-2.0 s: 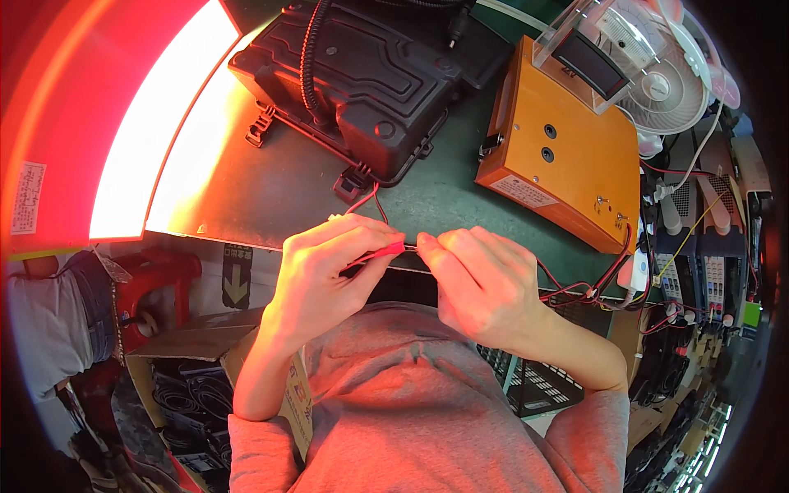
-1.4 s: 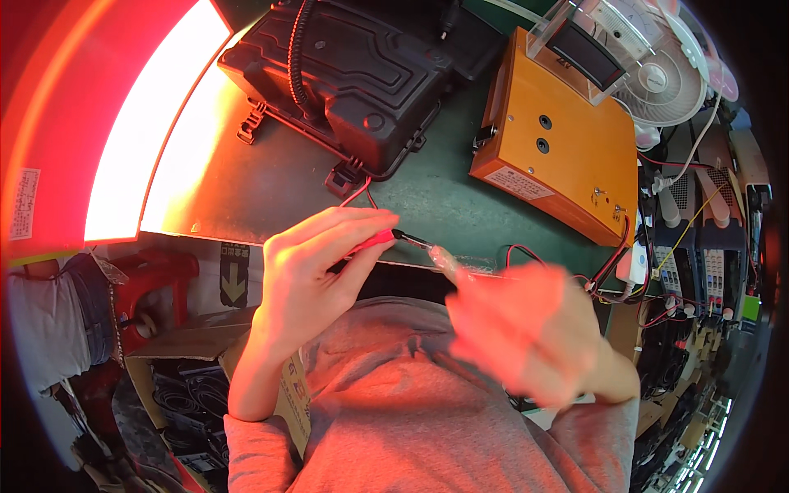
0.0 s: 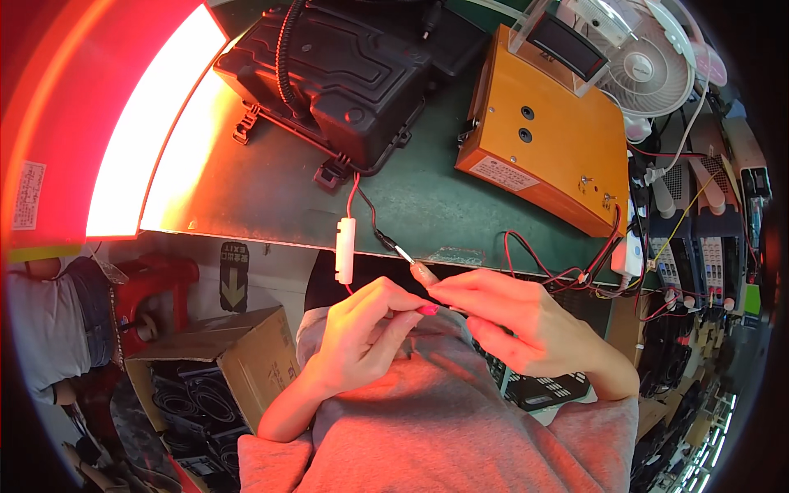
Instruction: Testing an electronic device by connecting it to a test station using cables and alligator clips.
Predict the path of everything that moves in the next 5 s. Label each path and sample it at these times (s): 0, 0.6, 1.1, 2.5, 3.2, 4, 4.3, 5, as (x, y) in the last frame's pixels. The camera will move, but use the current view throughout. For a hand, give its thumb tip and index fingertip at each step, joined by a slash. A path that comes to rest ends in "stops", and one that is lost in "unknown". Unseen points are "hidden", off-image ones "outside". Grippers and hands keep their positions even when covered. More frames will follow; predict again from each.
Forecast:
black plastic case device with hinged panel: (339, 71) (339, 71) (339, 71) (339, 71) (338, 76) (375, 118) (374, 121) (407, 142)
coiled black corrugated cable: (286, 55) (286, 55) (286, 55) (286, 55) (286, 55) outside (331, 1) (264, 58)
clear-sleeved alligator clip on red lead: (454, 309) (445, 305) (444, 304) (477, 318) (442, 315) stops
red wire with white fuse holder: (345, 250) (338, 249) (339, 250) (350, 251) (350, 251) (397, 289) (400, 288) hidden
left hand: (414, 311)/(421, 304) (418, 309)/(427, 296) (419, 306)/(429, 293) (254, 144)/(270, 48) (305, 120)/outside (310, 169)/(377, 15) (317, 178)/(391, 25) (374, 221)/(435, 59)
right hand: (476, 323)/(441, 295) (457, 319)/(454, 292) (460, 317)/(455, 297) (472, 345)/(460, 323) (477, 332)/(472, 315) (468, 338)/(445, 298) (525, 364)/(497, 342) (404, 290)/(397, 268)

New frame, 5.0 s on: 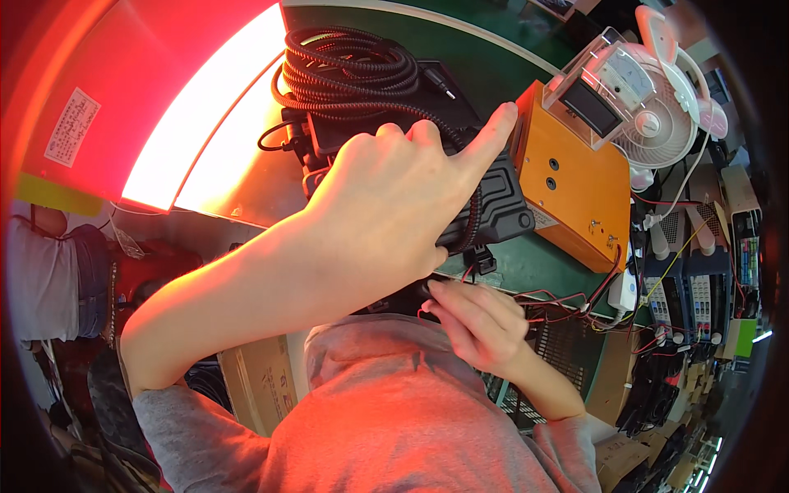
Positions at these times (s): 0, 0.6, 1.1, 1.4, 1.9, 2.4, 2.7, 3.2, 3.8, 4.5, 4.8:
black plastic case device with hinged panel: (456, 173) (455, 174) (428, 165) (438, 174) (431, 169) (429, 164) (425, 170) (419, 147) (420, 173) (418, 162) (411, 189)
coiled black corrugated cable: (349, 74) (349, 72) (350, 70) (353, 68) (348, 69) (348, 69) (348, 69) (348, 69) (348, 69) (348, 69) (333, 69)
left hand: (419, 235)/(493, 110) (417, 238)/(483, 146) (409, 262)/(470, 141) (419, 263)/(480, 123) (404, 266)/(473, 126) (396, 268)/(464, 122) (397, 270)/(454, 125) (394, 267)/(455, 124) (402, 266)/(459, 133) (417, 264)/(477, 139) (418, 265)/(474, 143)
right hand: (434, 300)/(437, 277) (425, 312)/(419, 274) (588, 221)/(584, 204) (607, 187)/(598, 162) (599, 257)/(602, 211) (586, 235)/(599, 193) (599, 200)/(603, 186) (508, 265)/(521, 224) (444, 310)/(456, 293) (444, 389)/(455, 340) (361, 96)/(373, 48)

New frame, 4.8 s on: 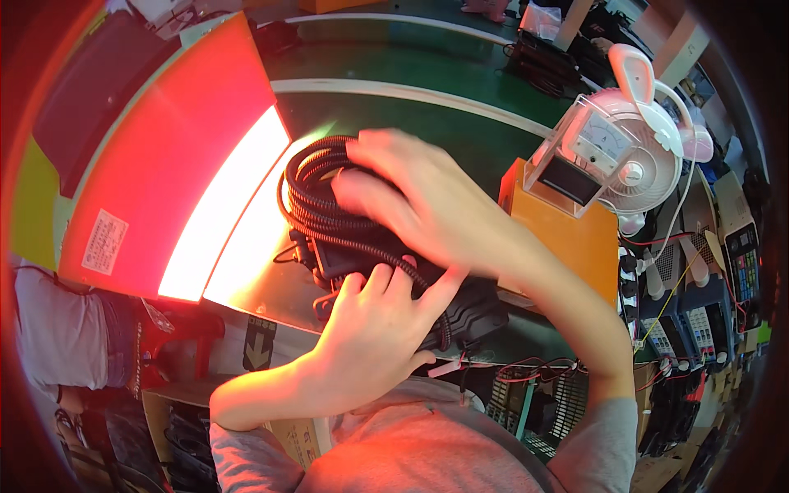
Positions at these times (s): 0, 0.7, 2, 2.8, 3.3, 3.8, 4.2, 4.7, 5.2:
black plastic case device with hinged panel: (413, 283) (410, 256) (413, 259) (374, 277) (370, 276) (369, 273) (368, 272) (370, 269) (359, 271)
coiled black corrugated cable: (335, 187) (595, 251) (567, 308) (541, 313) (541, 313) (541, 313) (541, 313) (541, 313) (588, 319)
left hand: (420, 352)/(460, 256) (429, 356)/(424, 223) (423, 363)/(431, 236) (264, 291)/(240, 253) (290, 287)/(292, 258) (279, 266)/(307, 257) (275, 267)/(308, 266) (279, 267)/(314, 267) (275, 292)/(306, 278)
right hand: (360, 225)/(368, 166) (597, 195)/(591, 173) (545, 266)/(550, 240) (590, 307)/(593, 272) (589, 311)/(605, 275) (579, 324)/(605, 295) (557, 317)/(586, 271) (558, 315)/(591, 265) (562, 242)/(569, 235)

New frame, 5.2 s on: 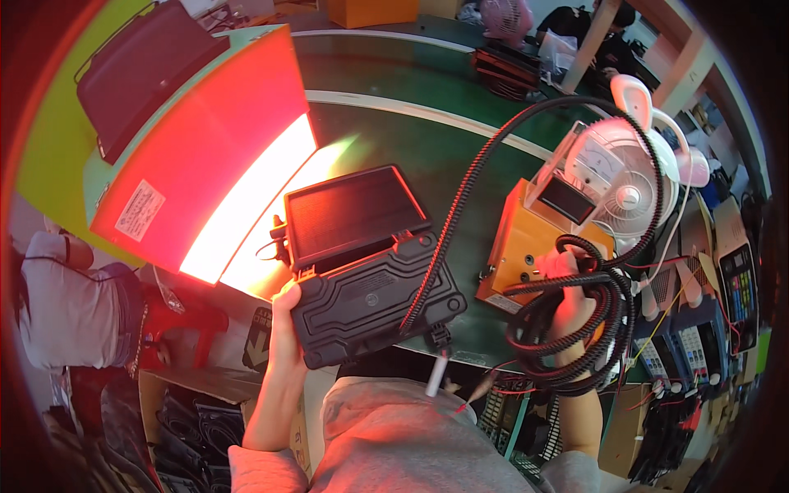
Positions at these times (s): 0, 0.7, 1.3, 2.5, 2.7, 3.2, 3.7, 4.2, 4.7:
black plastic case device with hinged panel: (367, 271) (284, 219) (304, 259) (349, 262) (349, 262) (349, 262) (349, 262) (349, 262) (359, 243)
coiled black corrugated cable: (573, 320) (420, 154) (446, 160) (446, 160) (446, 160) (446, 160) (446, 160) (446, 160) (435, 160)
clear-sleeved alligator clip on black lead: hidden (386, 273) (386, 273) (451, 379) (452, 378) (470, 370) (470, 370) hidden hidden
clear-sleeved alligator clip on red lead: (481, 388) (481, 388) (481, 388) hidden hidden (468, 393) (448, 403) (446, 385) hidden
red wire with white fuse holder: (436, 375) (336, 262) (356, 309) (410, 344) (407, 346) (404, 360) (390, 352) (420, 362) (430, 348)
left hand: (290, 281)/(319, 273) (205, 233)/(204, 220) (215, 258)/(228, 243) (422, 363)/(428, 356) (418, 356)/(422, 354) (414, 407)/(417, 401) (411, 410)/(418, 399) (385, 406)/(373, 339) (365, 302)/(346, 221)
right hand: (552, 253)/(559, 247) (434, 156)/(457, 137) (476, 226)/(485, 200) (447, 381)/(442, 377) (449, 386)/(442, 383) (455, 422)/(450, 409) (451, 409)/(449, 400) (465, 384)/(475, 351) (461, 149)/(473, 138)

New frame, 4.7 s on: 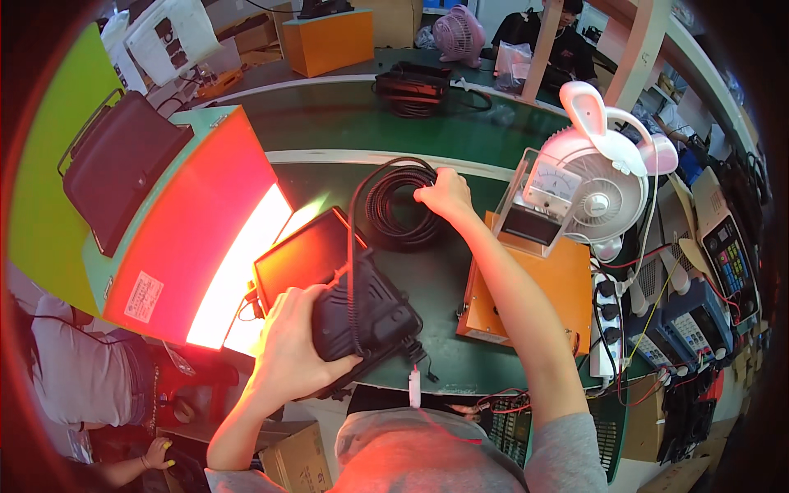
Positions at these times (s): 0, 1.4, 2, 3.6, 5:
black plastic case device with hinged panel: (339, 302) (310, 106) (296, 99) (296, 99) hidden
black plastic case device with hinged panel: (413, 84) (413, 84) (394, 84) (345, 310) (380, 301)
coiled black corrugated cable: (413, 107) (413, 107) hidden (422, 191) (362, 243)
left hand: (350, 355)/(321, 287) (346, 117)/(341, 116) (391, 123)/(405, 97) (244, 323)/(262, 308) (366, 358)/(353, 283)
right hand: (425, 192)/(437, 177) (507, 342)/(499, 293) (510, 329)/(505, 294) (405, 190)/(399, 167) (510, 434)/(500, 429)

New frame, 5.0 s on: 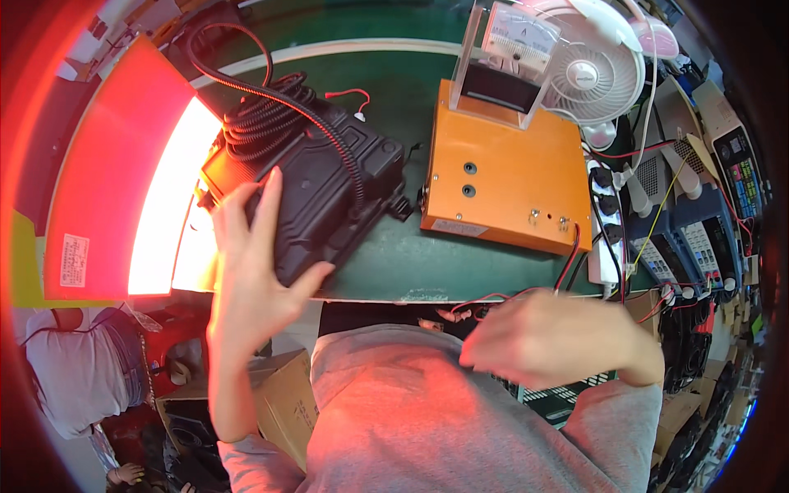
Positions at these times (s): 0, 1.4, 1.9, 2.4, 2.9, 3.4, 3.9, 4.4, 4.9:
black plastic case device with hinged panel: (314, 191) (275, 225) stops
clear-sleeved alligator clip on black lead: hidden (456, 277) (422, 296) (421, 302) (417, 299) (420, 298) (420, 302) (419, 303) (451, 318)
clear-sleeved alligator clip on red lead: hidden (445, 241) (436, 258) (426, 274) (418, 289) (424, 288) (424, 291) (447, 316) (471, 340)
left hand: (309, 267)/(275, 173) (401, 287)/(397, 274) (399, 291)/(394, 284) (396, 296)/(397, 288) (397, 295)/(397, 286) (396, 297)/(398, 287) (398, 300)/(400, 287) (399, 305)/(404, 290) (405, 296)/(413, 244)
right hand: (500, 359)/(487, 352) (448, 251)/(427, 269) (428, 307)/(429, 294) (430, 308)/(421, 294) (427, 302)/(427, 287) (433, 301)/(434, 289) (441, 308)/(435, 295) (441, 310)/(434, 297) (449, 354)/(444, 291)

